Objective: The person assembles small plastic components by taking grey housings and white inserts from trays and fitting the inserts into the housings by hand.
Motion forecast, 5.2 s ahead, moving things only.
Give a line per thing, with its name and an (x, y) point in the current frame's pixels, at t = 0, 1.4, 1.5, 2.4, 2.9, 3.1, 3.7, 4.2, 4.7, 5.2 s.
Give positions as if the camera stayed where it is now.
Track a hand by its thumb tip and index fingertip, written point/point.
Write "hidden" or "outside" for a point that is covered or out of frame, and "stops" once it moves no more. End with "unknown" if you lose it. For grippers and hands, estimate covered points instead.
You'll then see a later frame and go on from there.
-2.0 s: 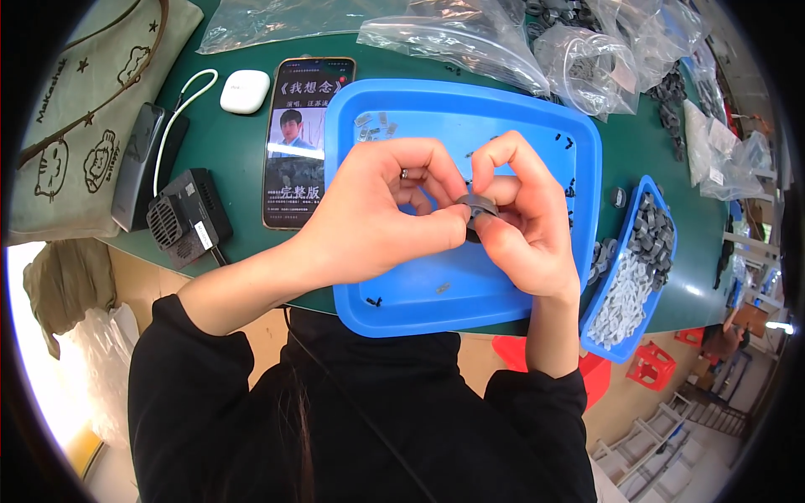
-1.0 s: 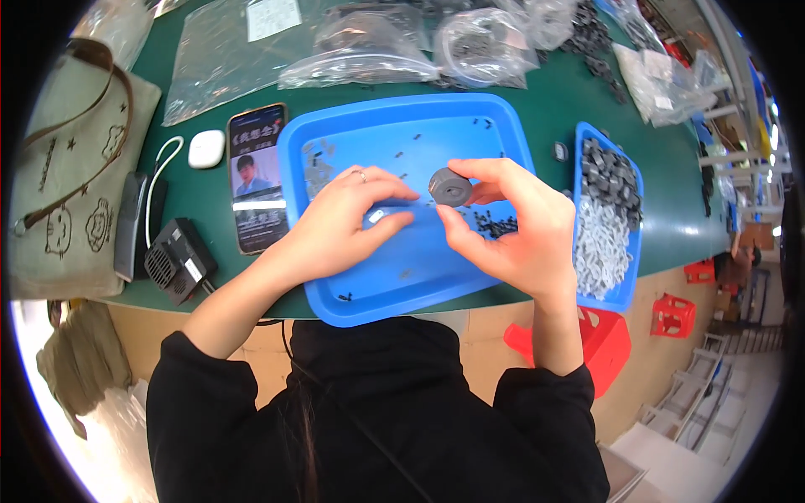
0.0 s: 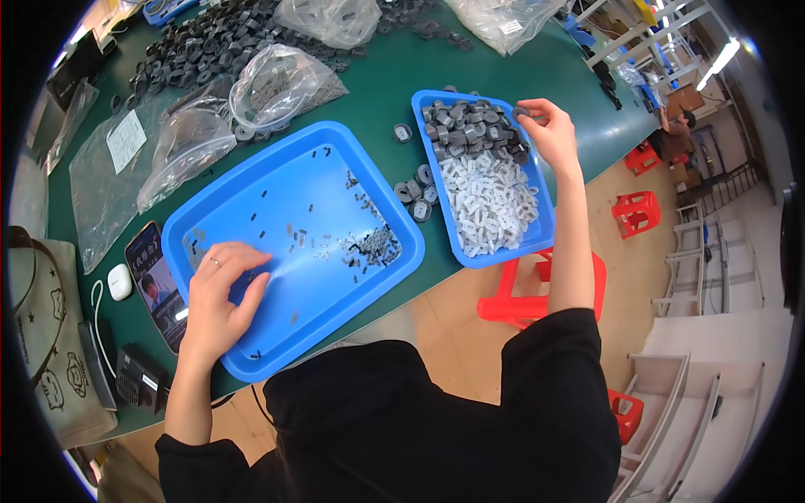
grey plastic housing: hidden hidden hidden (215, 254) (214, 239) (212, 234) (197, 240) (200, 237) (222, 245) (224, 252)
white plastic insert: hidden hidden hidden (216, 215) (220, 223) (223, 211) (219, 231) (217, 228) (218, 238) (220, 253)
left hand: (261, 278)/(262, 262) (261, 285)/(258, 277) (262, 282)/(257, 274) (223, 264)/(221, 205) (223, 256)/(214, 207) (212, 251)/(213, 204) (168, 230)/(201, 222) (176, 231)/(209, 242) (194, 229)/(228, 233) (202, 232)/(233, 244)
right hand: (520, 119)/(522, 105) (487, 186)/(495, 183) (490, 183)/(498, 179) (219, 218)/(226, 206) (226, 227)/(219, 212) (233, 211)/(221, 191) (232, 234)/(211, 213) (230, 235)/(210, 213) (229, 235)/(220, 219) (233, 244)/(220, 237)

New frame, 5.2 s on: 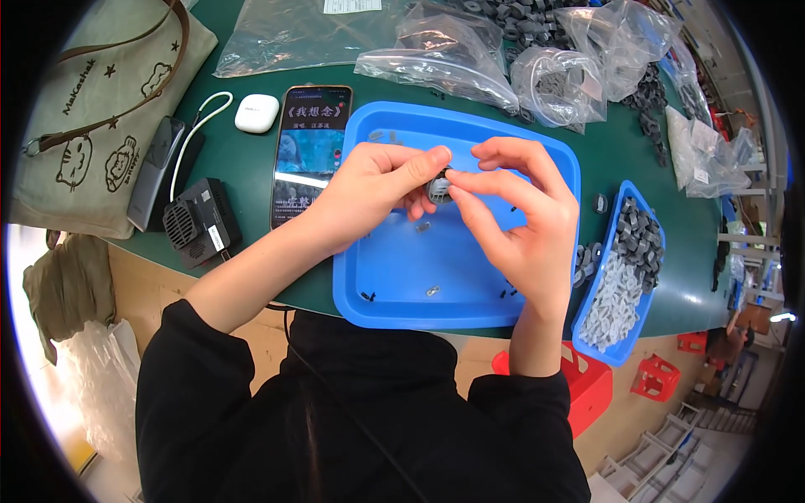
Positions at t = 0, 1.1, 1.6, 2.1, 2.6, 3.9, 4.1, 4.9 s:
grey plastic housing: (439, 187) (451, 190) (462, 183) (448, 195) (459, 192) (458, 191) (454, 204) hidden
white plastic insert: (439, 187) (452, 189) (460, 182) (447, 192) (457, 191) hidden hidden hidden
left hand: (440, 153)/(446, 185) (439, 189)/(439, 183) (445, 180)/(451, 171) (432, 203)/(437, 191) (440, 188)/(447, 185) (436, 169)/(468, 176) (439, 178)/(465, 187) (437, 213)/(448, 212)
right hand: (465, 193)/(464, 178) (444, 204)/(456, 186) (460, 192)/(462, 164) (449, 209)/(453, 172) (460, 204)/(457, 166) (459, 215)/(471, 181) (452, 217)/(468, 189) (659, 221)/(660, 211)

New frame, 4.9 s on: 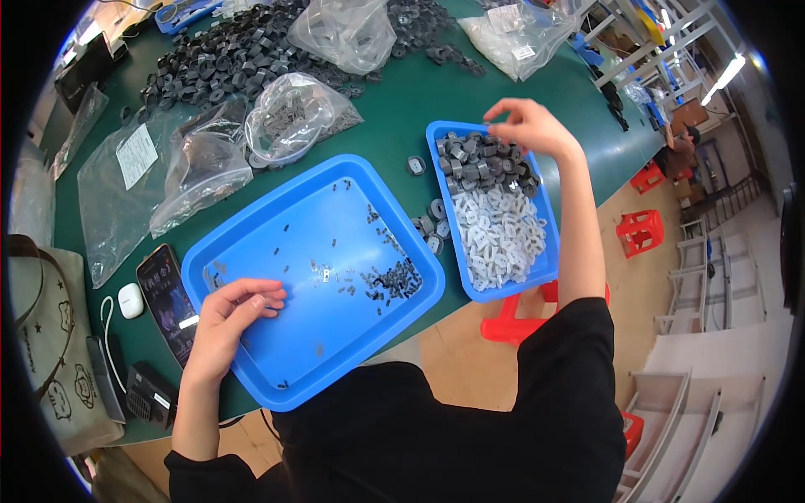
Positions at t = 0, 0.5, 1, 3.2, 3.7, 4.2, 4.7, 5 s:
grey plastic housing: hidden hidden hidden (262, 269) (234, 266) (223, 253) (228, 258) (230, 264)
white plastic insert: hidden hidden hidden (257, 223) (249, 273) (243, 268) (243, 258) (237, 267)
left hand: (261, 297)/(276, 286) (285, 319)/(297, 303) (277, 314)/(289, 297) (266, 284)/(260, 258) (242, 271)/(236, 251) (237, 277)/(223, 238) (237, 279)/(220, 245) (232, 281)/(220, 238)
right hand: (494, 132)/(491, 122) (443, 73)/(441, 52) (429, 95)/(423, 86) (261, 215)/(261, 215) (253, 263)/(251, 262) (253, 270)/(247, 255) (257, 265)/(246, 254) (252, 278)/(240, 264)

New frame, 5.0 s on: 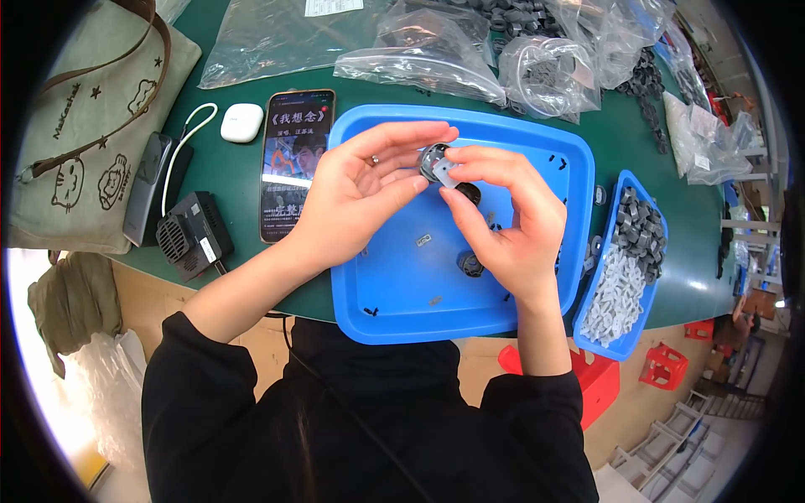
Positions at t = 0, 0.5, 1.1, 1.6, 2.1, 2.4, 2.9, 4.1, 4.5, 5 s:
grey plastic housing: (435, 162) (446, 162) (446, 163) (447, 166) (448, 174) (448, 171) (439, 187) (443, 169) (443, 180) (445, 184)
white plastic insert: (447, 172) (474, 170) (502, 161) (480, 164) (487, 173) (479, 173) (452, 185) hidden (441, 180) (444, 182)
left hand: (426, 181)/(441, 129) (434, 170)/(452, 133) (432, 171)/(453, 135) (430, 173)/(455, 137) (433, 171)/(463, 147) (431, 164)/(459, 139) (428, 156)/(467, 174) (426, 163)/(441, 162) (430, 171)/(432, 169) (431, 181)/(434, 168)
right hand: (450, 193)/(459, 173) (481, 175)/(476, 156) (510, 163)/(496, 153) (492, 169)/(479, 141) (502, 174)/(500, 153) (490, 188)/(485, 150) (465, 195)/(467, 173) (446, 180)/(448, 165) (448, 193)/(434, 165) (453, 185)/(444, 161)

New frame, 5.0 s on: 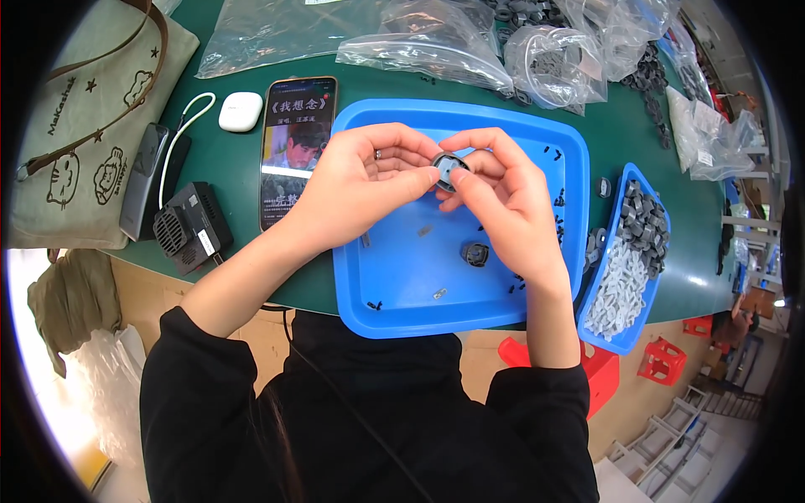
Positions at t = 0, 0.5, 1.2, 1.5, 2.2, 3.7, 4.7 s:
grey plastic housing: (449, 172) (439, 179) (461, 197) (455, 181) (443, 181) (421, 170) (433, 161)
white plastic insert: (448, 171) (439, 179) (462, 196) hidden hidden (421, 170) hidden
left hand: (435, 170)/(438, 157) (421, 182)/(426, 169) (439, 184)/(446, 178) (435, 180)/(446, 161) (436, 182)/(434, 172) (424, 195)/(458, 146) (417, 161)/(431, 171)
right hand: (457, 174)/(448, 149) (435, 193)/(440, 162) (454, 204)/(450, 163) (457, 193)/(447, 150) (462, 195)/(445, 161) (730, 408)/(732, 407) outside

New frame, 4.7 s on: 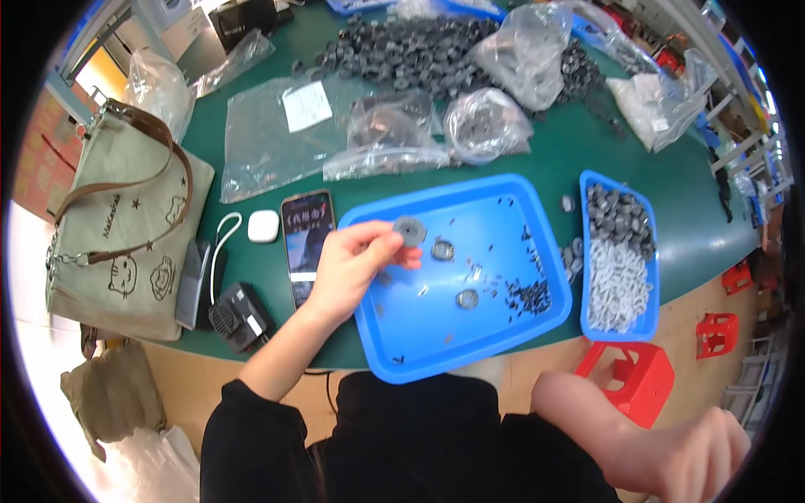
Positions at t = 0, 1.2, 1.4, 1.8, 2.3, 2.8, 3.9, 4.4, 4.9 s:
grey plastic housing: (409, 231) (436, 262) (433, 275) (439, 268) (447, 272) (639, 202) hidden hidden hidden
grey plastic housing: (467, 299) (467, 299) (467, 299) (467, 299) (467, 299) (467, 299) (421, 247) (429, 249) (428, 244)
left hand: (396, 234)/(411, 239) (426, 262)/(439, 251) (426, 260)/(439, 251) (433, 283)/(438, 253) (441, 288)/(447, 258) (431, 291)/(440, 261) (418, 262)/(425, 229) (431, 267)/(433, 223) (424, 263)/(422, 227)
right hand: (714, 468)/(710, 477) (442, 272)/(451, 248) (438, 278)/(447, 257) (443, 270)/(441, 255) (452, 276)/(452, 259) (640, 210)/(640, 195) (465, 269)/(451, 235) (620, 271)/(626, 264) (500, 236)/(502, 216)

